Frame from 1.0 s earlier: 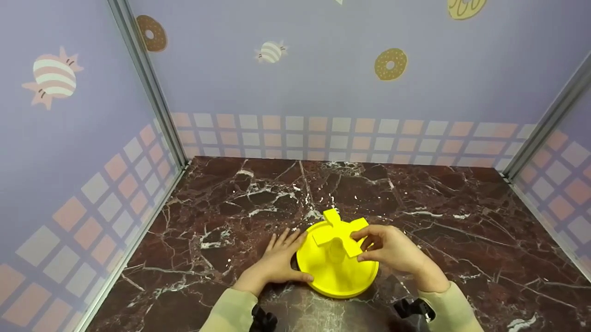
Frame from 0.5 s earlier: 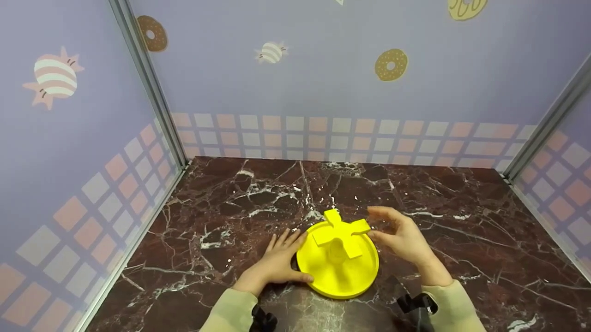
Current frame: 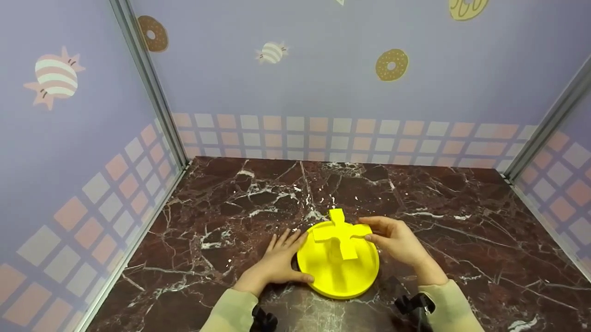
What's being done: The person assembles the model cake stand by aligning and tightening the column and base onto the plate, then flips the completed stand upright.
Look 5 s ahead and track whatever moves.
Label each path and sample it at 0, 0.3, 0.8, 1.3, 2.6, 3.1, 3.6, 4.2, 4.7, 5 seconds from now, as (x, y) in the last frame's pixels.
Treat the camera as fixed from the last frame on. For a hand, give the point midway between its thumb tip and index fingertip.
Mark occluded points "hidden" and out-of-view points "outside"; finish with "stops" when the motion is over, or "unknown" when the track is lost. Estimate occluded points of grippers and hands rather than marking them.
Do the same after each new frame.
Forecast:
right hand: (358, 225) (357, 232) (352, 245) (348, 248) (357, 233) (353, 242) (351, 248) (362, 231) stops

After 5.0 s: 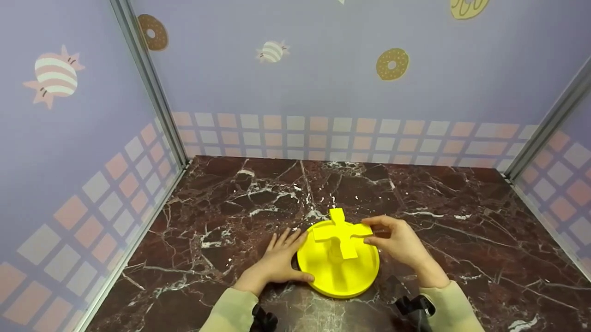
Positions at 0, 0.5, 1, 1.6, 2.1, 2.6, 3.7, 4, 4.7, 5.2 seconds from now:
yellow cross-shaped base with column: (343, 231) (343, 232) (343, 232) (343, 232) (343, 232) (342, 232) (339, 218) (343, 204) (344, 187) (346, 179)
yellow round plate: (338, 262) (338, 262) (338, 262) (338, 262) (338, 262) (339, 261) (339, 254) (341, 245) (344, 226) (344, 222)
right hand: (359, 227) (356, 228) (356, 229) (356, 229) (359, 228) (369, 252) (370, 249) (373, 241) (379, 228) (377, 225)

